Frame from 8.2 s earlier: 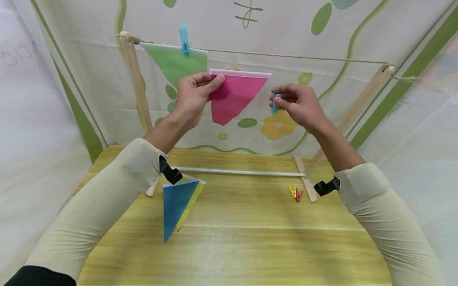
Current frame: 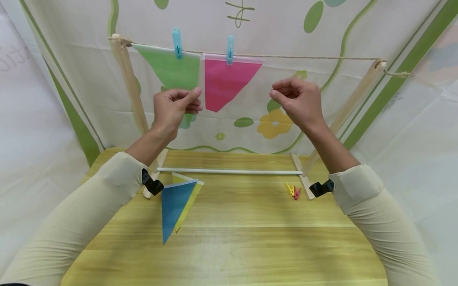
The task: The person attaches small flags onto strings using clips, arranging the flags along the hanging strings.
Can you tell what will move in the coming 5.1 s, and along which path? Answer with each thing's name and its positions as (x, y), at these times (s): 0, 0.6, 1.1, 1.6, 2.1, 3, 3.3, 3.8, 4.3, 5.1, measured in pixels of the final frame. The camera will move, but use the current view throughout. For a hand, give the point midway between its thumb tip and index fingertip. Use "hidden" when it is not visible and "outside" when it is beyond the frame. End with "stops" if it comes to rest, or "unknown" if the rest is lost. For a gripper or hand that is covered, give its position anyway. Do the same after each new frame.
left hand: (199, 90) (200, 97) (198, 102) (195, 107) (196, 110) (192, 119) (192, 123) (192, 127) (191, 132) (188, 142)
right hand: (272, 88) (275, 99) (276, 108) (276, 115) (277, 122) (283, 133) (284, 136) (285, 141) (286, 149) (290, 159)

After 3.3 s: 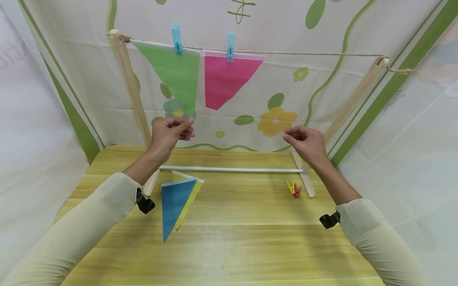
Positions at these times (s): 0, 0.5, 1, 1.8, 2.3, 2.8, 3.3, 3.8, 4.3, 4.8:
yellow clothespin: (291, 188) (291, 188) (291, 188) (291, 188) (291, 188) (291, 188) (291, 188) (291, 188) (288, 184) (286, 180)
left hand: (191, 121) (191, 125) (191, 130) (188, 140) (185, 149) (184, 157) (184, 165) (181, 174) (174, 180) (173, 184)
right hand: (285, 134) (286, 139) (287, 147) (291, 158) (293, 168) (292, 176) (291, 180) (290, 182) (283, 183) (282, 181)

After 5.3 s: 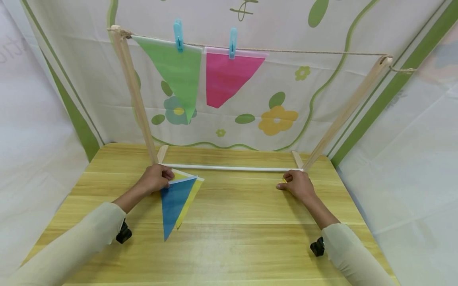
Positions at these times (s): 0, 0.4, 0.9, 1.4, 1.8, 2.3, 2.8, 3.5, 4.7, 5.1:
blue triangular flag: (175, 200) (177, 200) (175, 201) (175, 201) (176, 198) (176, 192) (176, 185) (181, 172) (195, 155) (201, 151)
yellow clothespin: (285, 180) (285, 180) (282, 177) (279, 175) (279, 172) (279, 171) (278, 171) (283, 165) (286, 150) (285, 147)
left hand: (169, 183) (170, 185) (170, 185) (170, 186) (170, 183) (173, 174) (171, 172) (173, 160) (187, 146) (192, 143)
right hand: (281, 183) (281, 183) (279, 178) (276, 175) (276, 171) (277, 171) (278, 168) (281, 161) (283, 147) (282, 143)

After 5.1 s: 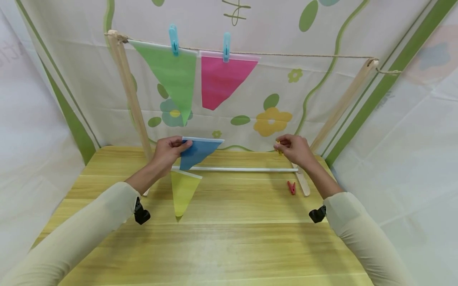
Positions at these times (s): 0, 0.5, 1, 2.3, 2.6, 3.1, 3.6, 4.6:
blue triangular flag: (197, 152) (202, 149) (206, 146) (219, 141) (221, 140) (227, 135) (232, 129) (244, 122)
yellow clothespin: (279, 147) (278, 144) (277, 141) (278, 131) (278, 128) (279, 121) (281, 114) (281, 100)
left hand: (188, 145) (195, 140) (197, 137) (210, 130) (213, 129) (219, 123) (223, 117) (235, 107)
right hand: (276, 143) (275, 140) (274, 135) (275, 124) (275, 121) (275, 115) (278, 108) (278, 92)

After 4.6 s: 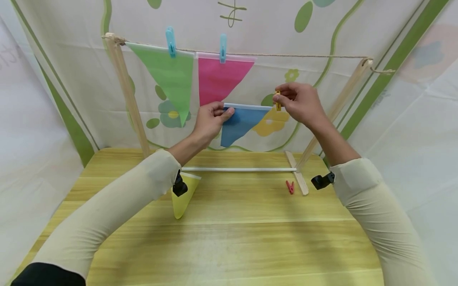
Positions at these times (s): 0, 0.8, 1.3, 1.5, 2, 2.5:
blue triangular flag: (241, 122) (250, 116) (256, 111) (258, 106) (267, 98) (271, 90)
yellow clothespin: (278, 100) (282, 82) (285, 73) (287, 69) (287, 56) (289, 44)
left hand: (232, 108) (244, 103) (250, 95) (253, 91) (260, 79) (262, 71)
right hand: (275, 93) (279, 72) (282, 62) (284, 57) (286, 42) (287, 29)

